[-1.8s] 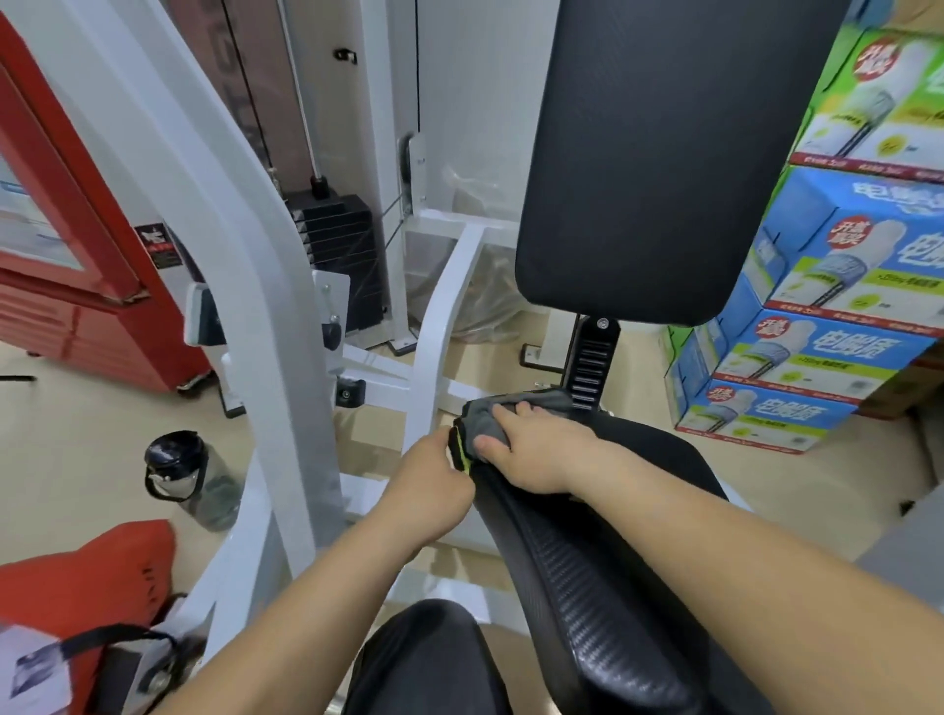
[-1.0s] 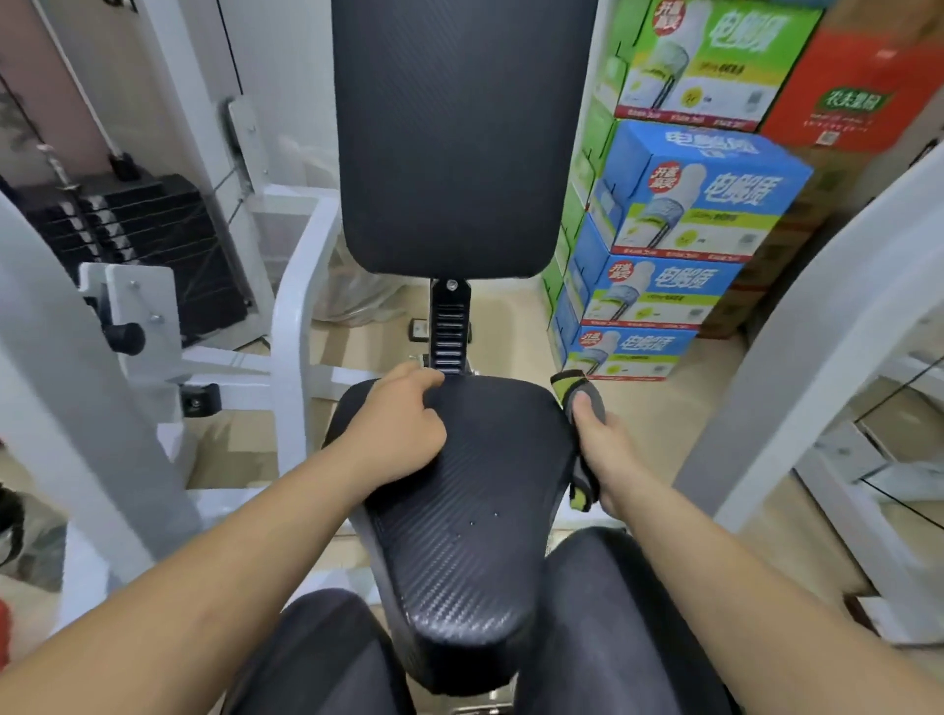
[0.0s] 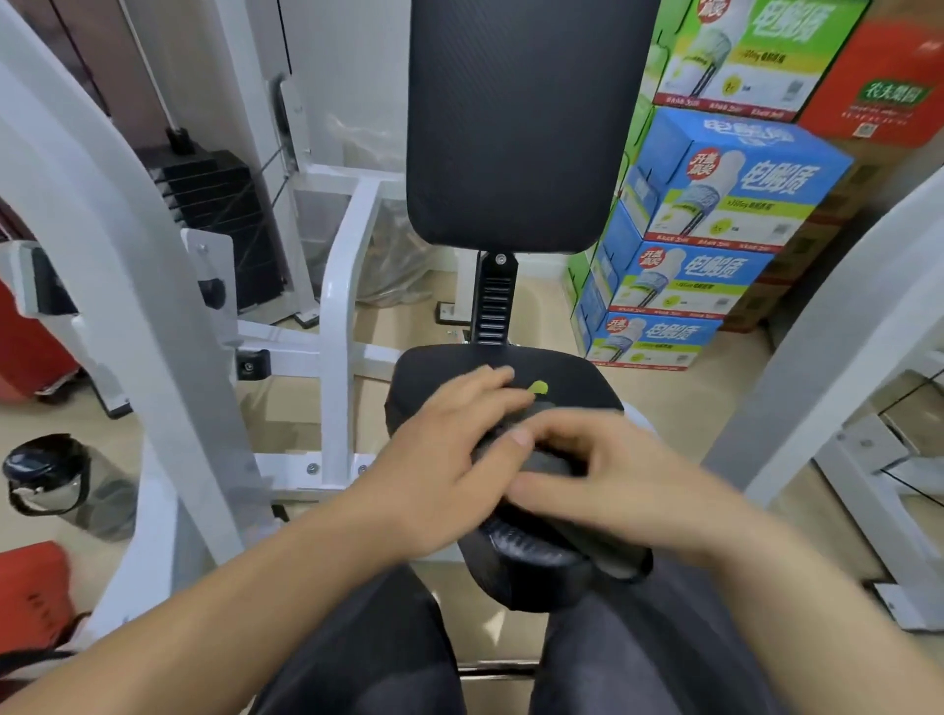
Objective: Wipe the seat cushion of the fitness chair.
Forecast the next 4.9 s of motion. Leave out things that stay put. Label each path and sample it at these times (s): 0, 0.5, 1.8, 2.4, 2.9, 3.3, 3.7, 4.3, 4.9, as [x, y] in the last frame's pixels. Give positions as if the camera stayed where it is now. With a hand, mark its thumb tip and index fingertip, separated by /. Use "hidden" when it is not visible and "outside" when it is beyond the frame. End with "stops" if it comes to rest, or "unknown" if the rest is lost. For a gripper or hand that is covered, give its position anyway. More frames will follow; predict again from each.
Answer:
gray and green cleaning cloth: [549, 464] [558, 459] [488, 393] [574, 341] [636, 474] [488, 324] [494, 299] [511, 296] [503, 317]
left hand: [523, 426]/[538, 384] [566, 464]/[548, 438] [516, 407]/[485, 388] [602, 343]/[576, 337] [664, 502]/[652, 494] [496, 321]/[473, 336] [476, 320]/[497, 308] [498, 322]/[524, 322] [499, 325]/[496, 326]
right hand: [503, 477]/[504, 456] [588, 396]/[583, 408] [550, 370]/[560, 365] [630, 350]/[618, 339] [624, 347]/[631, 371] [560, 333]/[562, 347] [556, 331]/[564, 354] [557, 335]/[577, 362] [593, 334]/[589, 354]

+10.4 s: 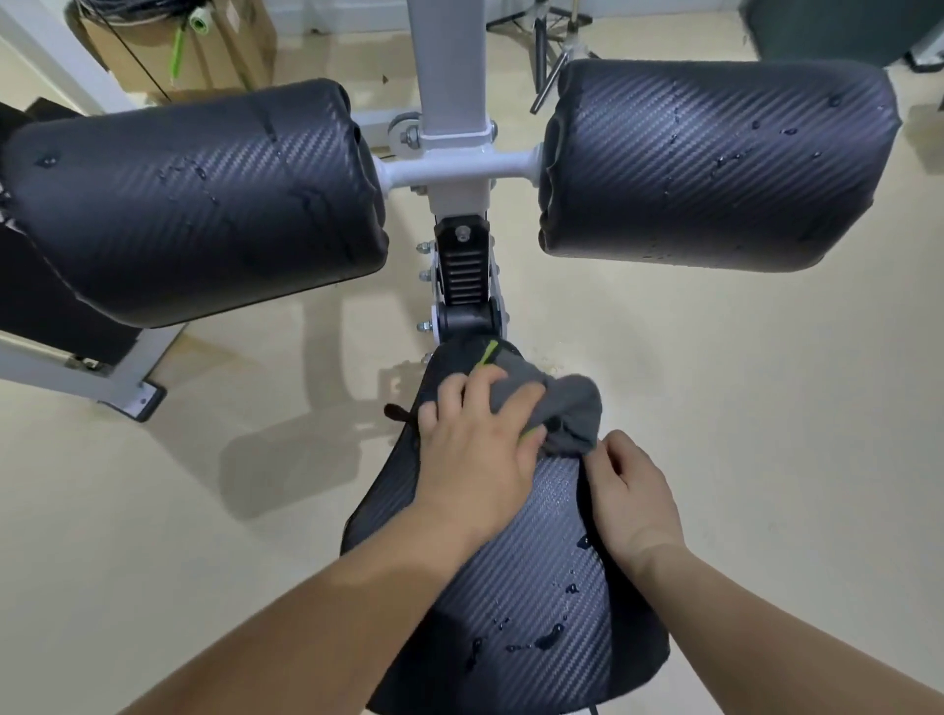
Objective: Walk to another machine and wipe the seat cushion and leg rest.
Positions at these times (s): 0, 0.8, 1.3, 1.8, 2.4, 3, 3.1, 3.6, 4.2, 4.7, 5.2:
gray and green cleaning cloth: [528, 404] [533, 343] [599, 421] [554, 583] [493, 581] [385, 486] [424, 419] [422, 411] [422, 666] [605, 370] [647, 561]
left hand: [535, 425]/[531, 387] [529, 352]/[527, 323] [596, 422]/[578, 413] [539, 610]/[546, 567] [475, 606]/[476, 565] [372, 513]/[351, 484] [410, 427]/[392, 400] [414, 427]/[404, 397] [465, 689]/[405, 706] [605, 401]/[586, 366] [678, 688]/[684, 636]
right hand: [594, 438]/[602, 478] [607, 439]/[608, 481] [694, 484]/[670, 506] [688, 504]/[677, 517] [605, 495]/[611, 482] [600, 491]/[608, 481] [598, 490]/[606, 481] [600, 488]/[610, 479] [606, 498]/[605, 484] [709, 506]/[690, 527] [767, 602]/[750, 612]

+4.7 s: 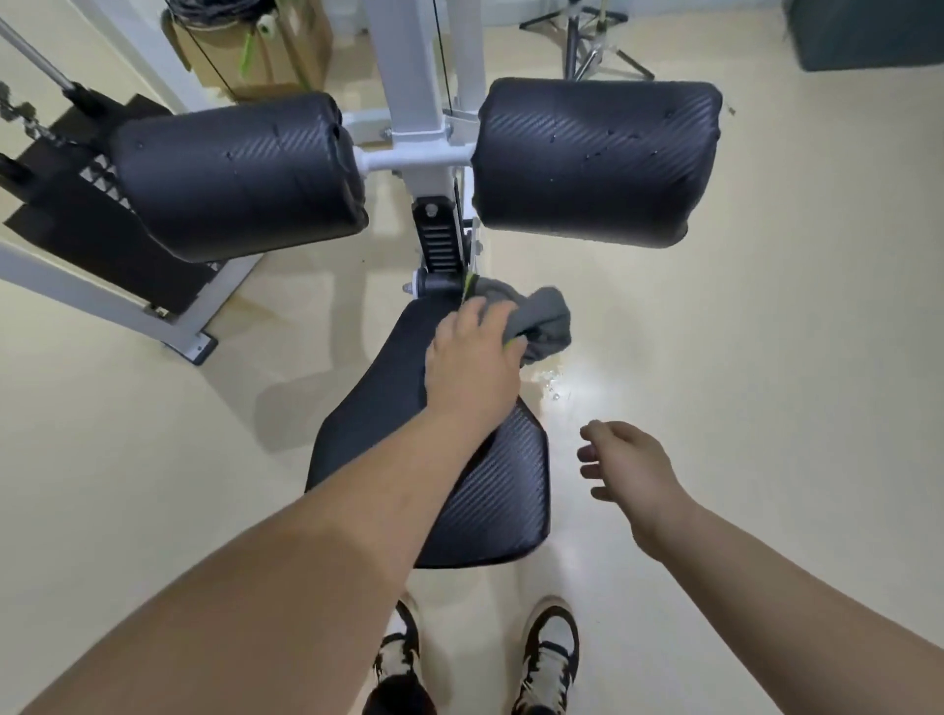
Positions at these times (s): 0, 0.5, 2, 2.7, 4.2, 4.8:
gray and green cleaning cloth: [522, 320] [552, 478] outside [279, 79] [164, 95] [179, 84]
black padded leg roller: [240, 177] [240, 177] [240, 177] [240, 177] [252, 167] [274, 186]
left hand: [517, 342]/[511, 317] [554, 566]/[572, 536] outside [279, 94]/[299, 45] [146, 97]/[168, 73] [184, 84]/[205, 78]
right hand: [593, 431]/[583, 450] [631, 509]/[623, 521] [218, 39]/[215, 82] [356, 142]/[326, 139] [301, 98]/[312, 131] [338, 171]/[349, 176]

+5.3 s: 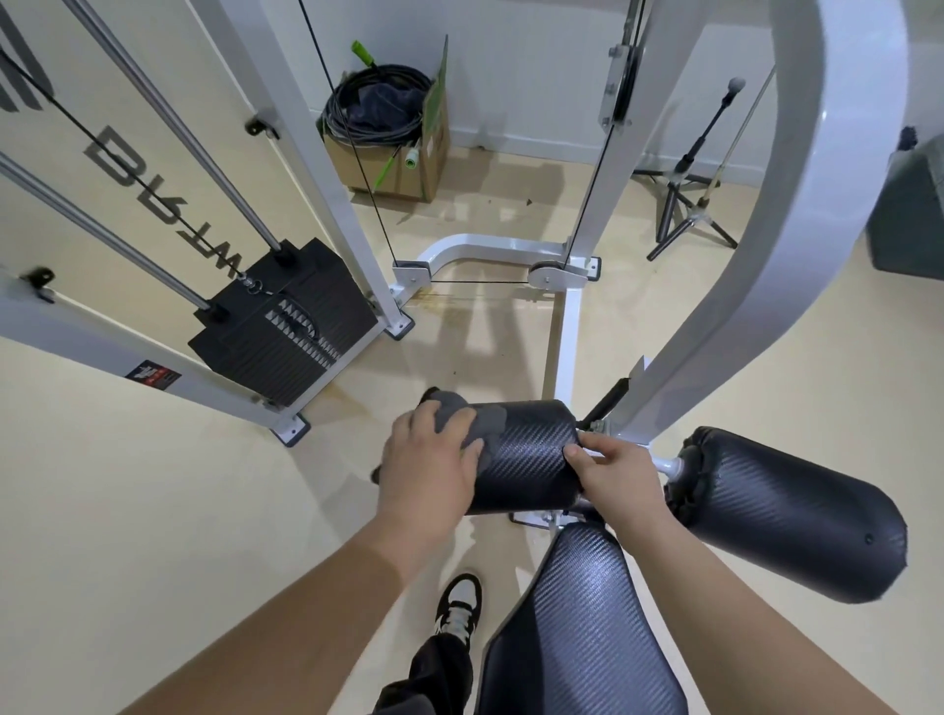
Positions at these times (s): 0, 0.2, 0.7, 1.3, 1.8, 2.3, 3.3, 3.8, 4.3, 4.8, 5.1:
gray and green cleaning cloth: [460, 425] [547, 420] [463, 446] [540, 419] [574, 450] [491, 445] [555, 431] [461, 423] [441, 412] [447, 416] [558, 430]
left hand: [466, 446]/[459, 422] [574, 452]/[572, 427] [477, 495]/[484, 458] [531, 427]/[550, 401] [574, 468]/[593, 443] [500, 490]/[517, 453] [560, 457]/[568, 426] [480, 441]/[483, 406] [440, 422]/[443, 393] [439, 435]/[439, 403] [556, 458]/[572, 425]
right hand: [565, 445]/[567, 435] [578, 461]/[565, 464] [567, 479]/[568, 476] [574, 442]/[562, 460] [581, 485]/[572, 499] [565, 465]/[555, 444] [576, 521]/[577, 507] [558, 457]/[566, 446] [561, 485]/[569, 479] [560, 445]/[567, 417] [577, 474]/[566, 443]

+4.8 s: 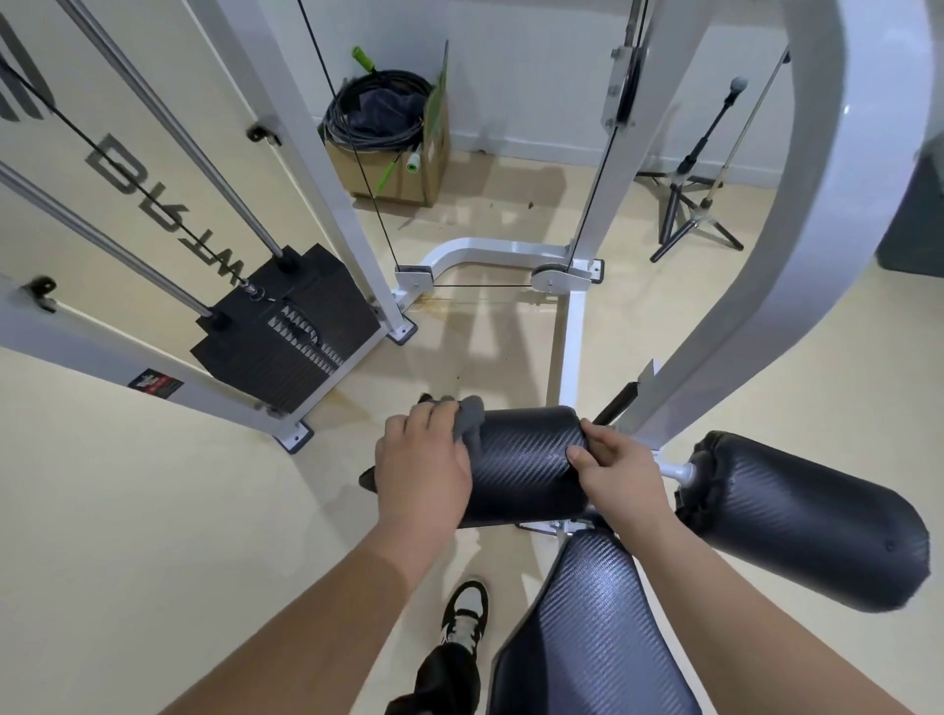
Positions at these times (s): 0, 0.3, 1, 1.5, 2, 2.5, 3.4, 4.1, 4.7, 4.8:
gray and green cleaning cloth: [454, 423] [568, 436] [449, 413] [475, 437] [573, 434] [569, 496] [846, 674] [908, 514] [895, 517] [813, 486]
left hand: [447, 443]/[446, 409] [566, 465]/[582, 430] [441, 422]/[449, 399] [488, 463]/[500, 427] [561, 441]/[581, 411] [575, 515]/[578, 478] [844, 647]/[829, 628] [923, 536]/[885, 495] [886, 559]/[881, 506] [805, 523]/[797, 475]
right hand: [570, 451]/[576, 422] [588, 481]/[577, 450] [562, 457]/[577, 441] [568, 449]/[569, 446] [576, 494]/[598, 487] [630, 552]/[610, 507] outside [935, 527]/[885, 507] [940, 532]/[903, 545] [933, 510]/[911, 537]

